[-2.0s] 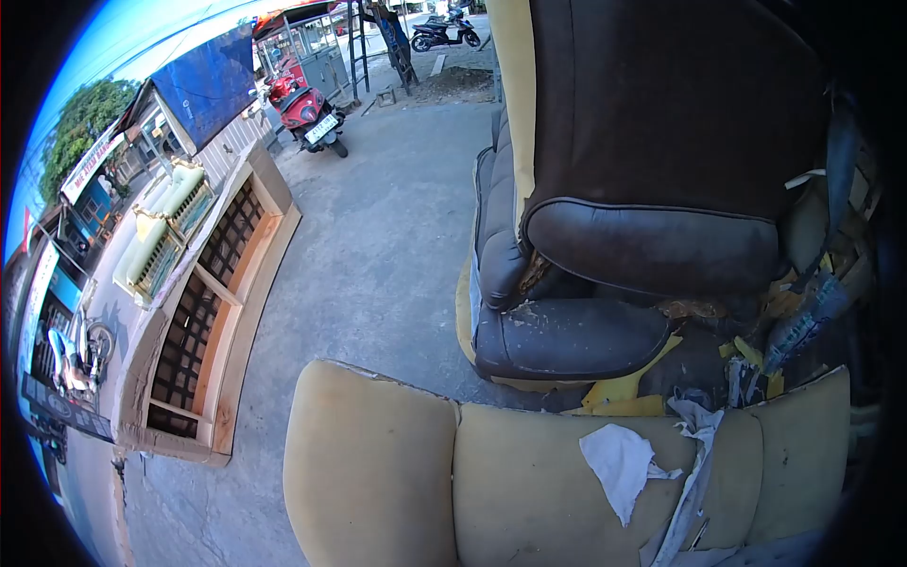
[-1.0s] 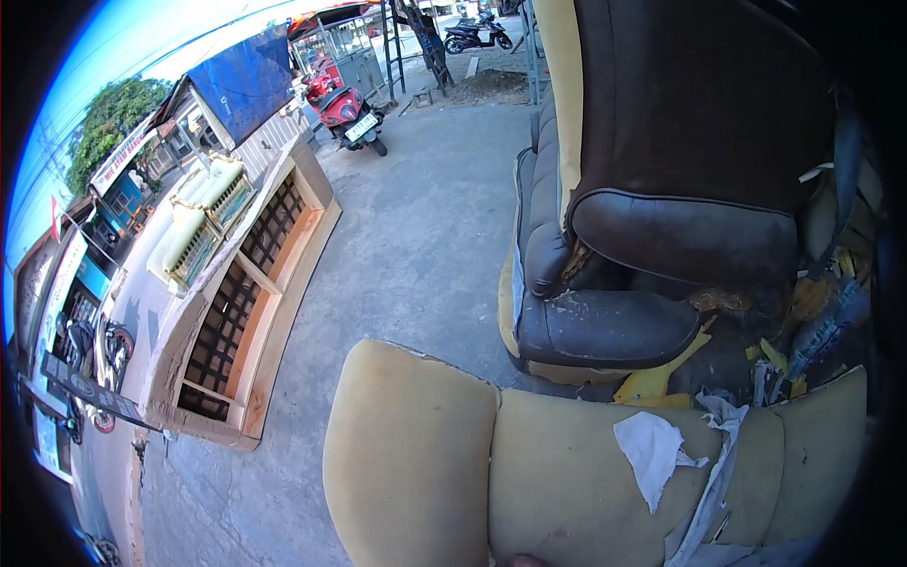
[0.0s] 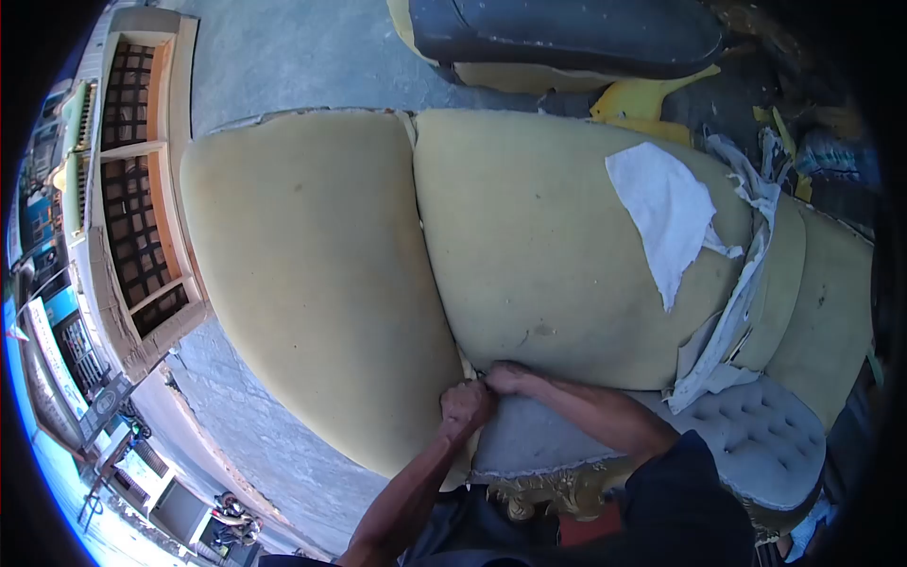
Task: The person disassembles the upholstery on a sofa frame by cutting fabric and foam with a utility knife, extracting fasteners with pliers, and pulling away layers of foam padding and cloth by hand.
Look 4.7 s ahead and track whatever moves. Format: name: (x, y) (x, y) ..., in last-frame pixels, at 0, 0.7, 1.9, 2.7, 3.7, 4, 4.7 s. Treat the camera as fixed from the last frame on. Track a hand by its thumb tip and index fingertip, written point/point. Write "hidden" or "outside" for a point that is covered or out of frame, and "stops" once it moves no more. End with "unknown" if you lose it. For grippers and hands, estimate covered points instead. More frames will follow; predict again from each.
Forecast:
triangular white cloth scrap: (663, 213) (663, 213) (663, 213) (663, 213) (663, 213) (663, 213) (809, 177)
grey upholstery fabric flap with white underside: (503, 411) (541, 407) (561, 452) (527, 401) (501, 411) stops
left hand: (491, 389)/(481, 391) (555, 461)/(558, 453) (499, 471)/(481, 456) (417, 444)/(392, 437) stops
right hand: (483, 383)/(486, 381) (557, 447)/(559, 441) (597, 468)/(604, 452) (478, 472)/(481, 451) (635, 384)/(637, 356) (641, 298)/(655, 260) (754, 178)/(758, 150)

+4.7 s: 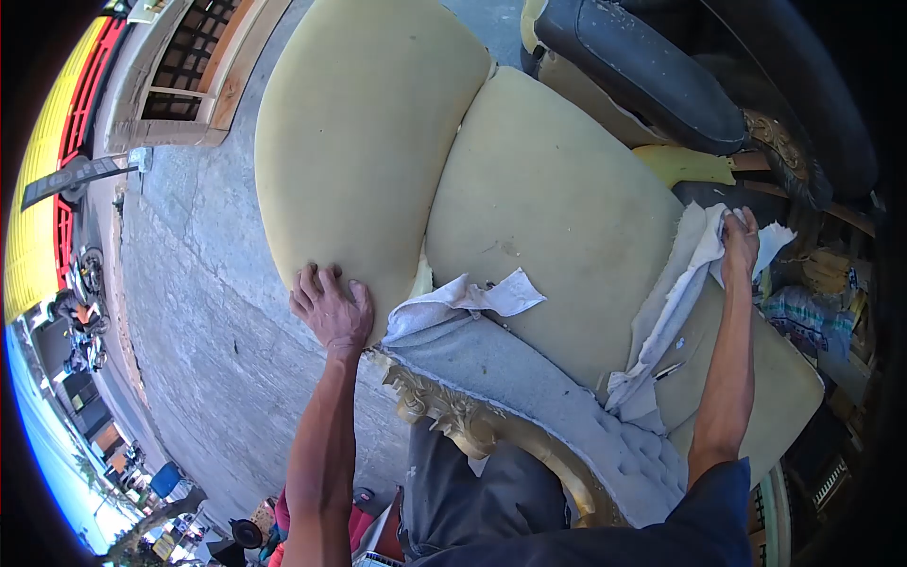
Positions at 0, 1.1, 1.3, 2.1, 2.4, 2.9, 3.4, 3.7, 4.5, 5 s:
left hand: (353, 281)/(334, 269) (356, 287)/(334, 267) (357, 285)/(334, 266) (365, 287)/(335, 269) (367, 287)/(337, 269) (364, 287)/(333, 269) (367, 285)/(337, 267) (353, 286)/(326, 266) (284, 115)/(261, 112) (259, 200)/(265, 200)
right hand: (720, 219)/(732, 210) (414, 262)/(420, 258) (415, 265)/(409, 264) (416, 246)/(410, 245) (416, 243)/(418, 239) (411, 241)/(407, 243) (417, 246)/(409, 244) (409, 240)/(419, 225) (391, 112)/(435, 103) (349, 356)/(361, 330)

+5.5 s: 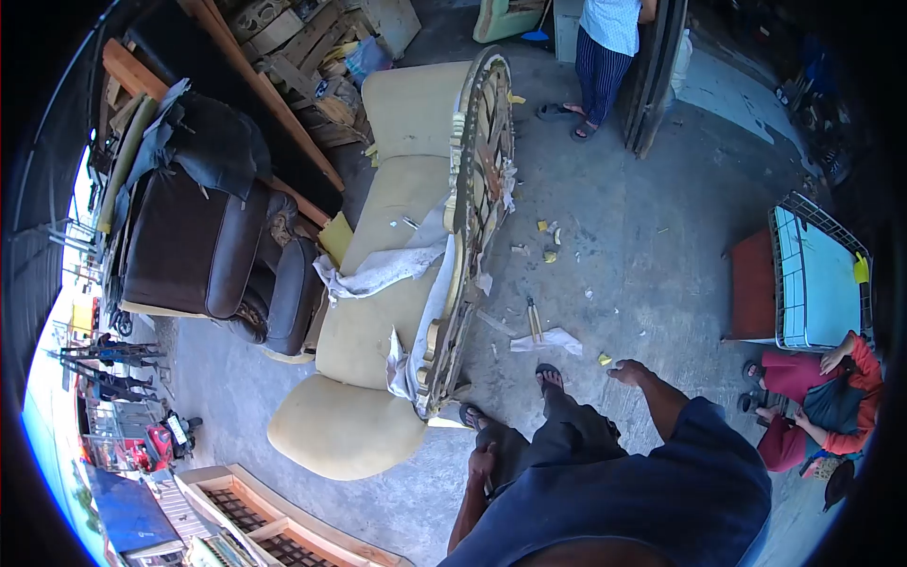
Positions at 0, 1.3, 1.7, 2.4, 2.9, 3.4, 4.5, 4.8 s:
left hand: (487, 441)/(487, 442) (569, 547)/(566, 544) (539, 502)/(542, 498) (574, 494)/(558, 494) (553, 465)/(529, 470) (467, 388)/(464, 385) (415, 426)/(418, 423) (423, 422)/(415, 419)
right hand: (603, 374)/(614, 366) (593, 471)/(591, 446) (630, 438)/(630, 431) (620, 398)/(620, 398) (570, 430)/(566, 402) (521, 387)/(519, 385) (536, 391)/(529, 386) (526, 368)/(522, 362)

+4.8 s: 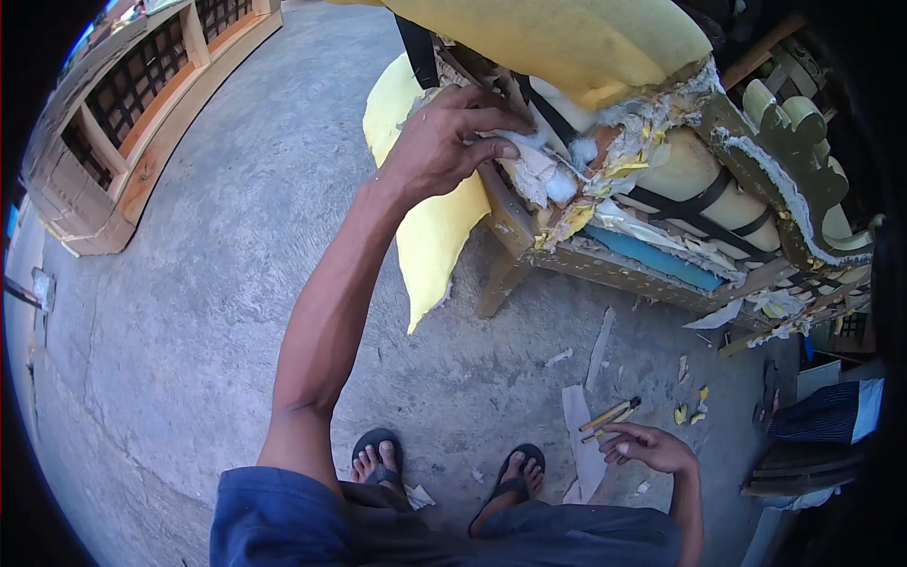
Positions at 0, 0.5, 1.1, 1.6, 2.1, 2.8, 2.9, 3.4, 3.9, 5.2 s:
pincer pliers with cream handles: (609, 417) (610, 415) (484, 332) (418, 210) (481, 229) (464, 252) (488, 265) (541, 415) (480, 274) (528, 266)
left hand: (513, 152)/(527, 124) (516, 137)/(533, 119) (518, 134)/(529, 122) (517, 132)/(527, 119) (515, 132)/(528, 123) (519, 132)/(526, 121) (519, 134)/(526, 123) (522, 194)/(543, 147) (533, 164)/(543, 152) (508, 179)/(518, 173)
right hand: (619, 440)/(609, 426) (607, 403)/(626, 412) (481, 347)/(467, 313) (440, 182)/(442, 176) (469, 211)/(479, 213) (480, 221)/(476, 204) (493, 238)/(487, 234) (523, 411)/(528, 398) (481, 264)/(470, 242) (506, 248)/(521, 252)

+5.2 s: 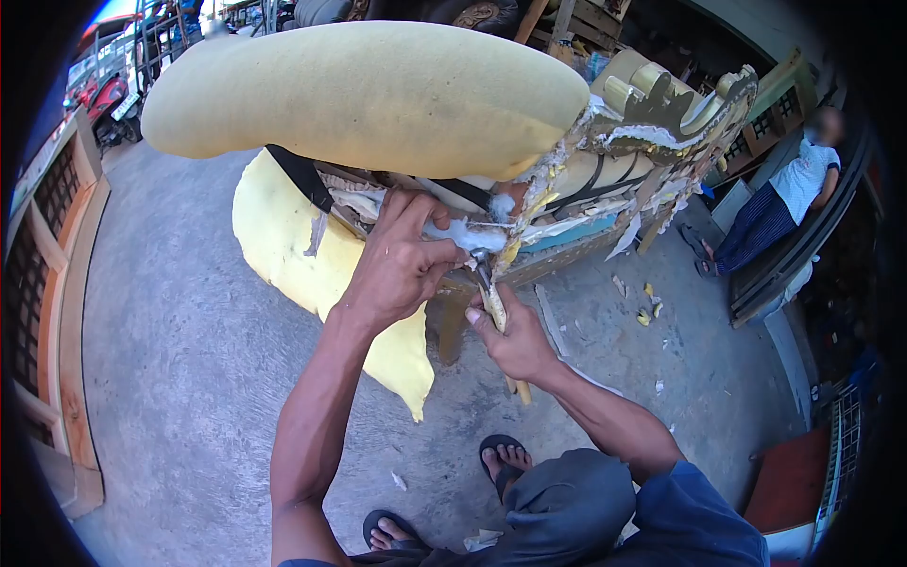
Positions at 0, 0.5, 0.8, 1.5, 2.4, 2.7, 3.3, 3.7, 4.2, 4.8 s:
pincer pliers with cream handles: (497, 312) (472, 323) (430, 290) (474, 329) (461, 308) (483, 335) (482, 341) (537, 317) (478, 342) (478, 336)
left hand: (450, 258)/(458, 251) (459, 266)/(464, 250) (433, 257)/(426, 244) (468, 257)/(469, 248) (463, 248)/(444, 262) (468, 246)/(449, 262) (444, 306)/(429, 324) (479, 238)/(450, 273) (472, 238)/(443, 257) (461, 251)/(443, 265)
right hand: (470, 309)/(480, 304) (449, 307)/(450, 330) (401, 285)/(398, 293) (472, 330)/(448, 307) (449, 304)/(461, 279) (472, 303)/(455, 299) (455, 311)/(452, 315) (504, 315)/(510, 321) (468, 295)/(446, 292) (465, 301)/(448, 291)

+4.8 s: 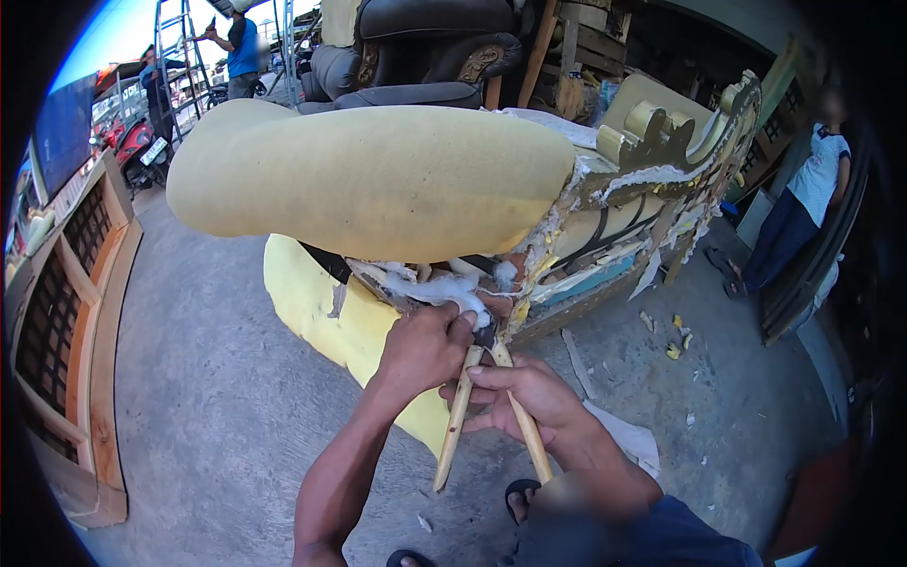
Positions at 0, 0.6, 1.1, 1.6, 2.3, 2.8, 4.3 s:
pincer pliers with cream handles: (486, 397) (497, 407) (513, 399) (501, 396) (552, 339) (547, 334) (509, 394)
left hand: (470, 317)/(455, 329) (491, 435)/(515, 436) (497, 397)/(556, 376) (481, 347)/(518, 361) (545, 322)/(562, 315) (550, 330)/(561, 322) (451, 309)/(441, 305)
right hand: (472, 366)/(458, 355) (465, 354)/(461, 364) (576, 371)/(588, 326) (486, 476)/(542, 400) (597, 358)/(591, 324) (584, 358)/(573, 323) (545, 418)/(490, 397)

